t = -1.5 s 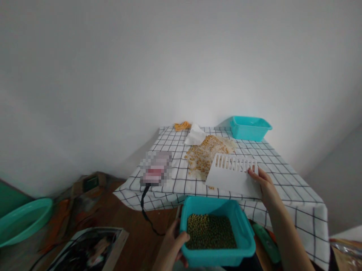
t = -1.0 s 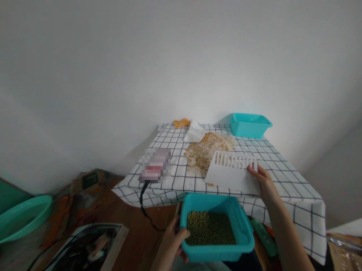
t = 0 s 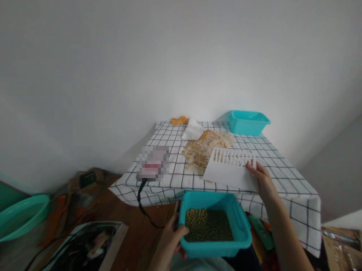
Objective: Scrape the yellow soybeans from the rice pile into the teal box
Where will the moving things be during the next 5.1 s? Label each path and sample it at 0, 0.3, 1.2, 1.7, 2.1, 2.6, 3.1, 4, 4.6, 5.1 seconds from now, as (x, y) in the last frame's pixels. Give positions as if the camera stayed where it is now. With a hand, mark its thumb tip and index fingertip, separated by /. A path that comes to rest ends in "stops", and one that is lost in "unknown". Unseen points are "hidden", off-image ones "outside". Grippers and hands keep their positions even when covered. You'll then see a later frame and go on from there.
white slotted plastic scraper: (232, 169) (231, 170) (239, 170) (239, 170) (238, 169) (238, 170) (237, 169) (237, 168) (234, 170) (235, 170)
right hand: (247, 165)/(244, 162) (246, 165)/(243, 163) (255, 165)/(252, 163) (254, 165)/(250, 164) (253, 166)/(249, 163) (254, 166)/(250, 163) (253, 165)/(248, 163) (252, 165)/(247, 162) (251, 167)/(247, 166) (252, 167)/(248, 168)

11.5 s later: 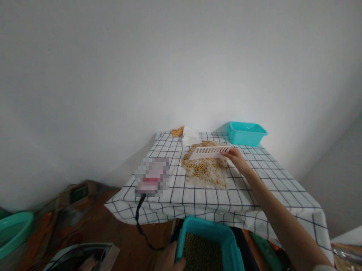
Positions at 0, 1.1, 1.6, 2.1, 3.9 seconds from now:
teal plastic box with beans: hidden hidden (207, 235) (206, 232) (200, 230)
white slotted plastic scraper: (210, 153) (210, 150) (205, 159) (207, 161) (208, 154)
right hand: (221, 153)/(219, 153) (224, 150)/(220, 148) (217, 159)/(215, 159) (221, 161)/(217, 161) (223, 156)/(219, 154)

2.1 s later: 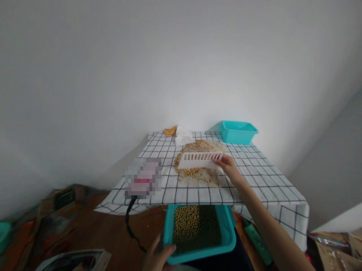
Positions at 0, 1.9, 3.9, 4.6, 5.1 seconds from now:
teal plastic box with beans: (199, 231) (194, 229) (184, 227) (189, 226) (189, 227)
white slotted plastic scraper: (200, 160) (200, 154) (212, 183) (235, 193) (230, 195)
left hand: (175, 242)/(170, 230) (168, 241)/(163, 232) (158, 241)/(155, 232) (162, 242)/(159, 229) (162, 241)/(160, 230)
right hand: (213, 161)/(210, 160) (215, 155)/(211, 153) (223, 187)/(222, 183) (249, 194)/(251, 190) (243, 196)/(245, 192)

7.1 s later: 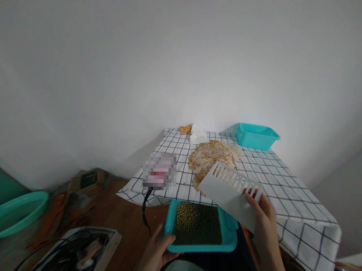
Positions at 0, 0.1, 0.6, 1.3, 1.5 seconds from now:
white slotted plastic scraper: (230, 193) (231, 193) (227, 192) (219, 184) (218, 190)
right hand: (246, 194)/(244, 191) (247, 194)/(246, 192) (243, 193)/(241, 190) (234, 184)/(232, 183) (235, 188)/(232, 185)

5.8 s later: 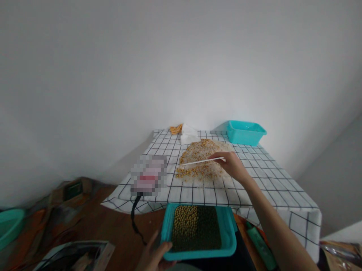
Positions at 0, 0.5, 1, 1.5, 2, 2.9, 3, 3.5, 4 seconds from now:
white slotted plastic scraper: (201, 162) (185, 164) (197, 179) (211, 170) (207, 184) (208, 186) (208, 187) (212, 191) (218, 191)
right hand: (215, 159)/(207, 160) (197, 157)/(188, 157) (204, 162)/(202, 167) (227, 176)/(224, 176) (223, 189)/(223, 193) (225, 192)/(223, 195) (225, 192)/(223, 196) (228, 195)/(227, 201) (234, 195)/(232, 199)

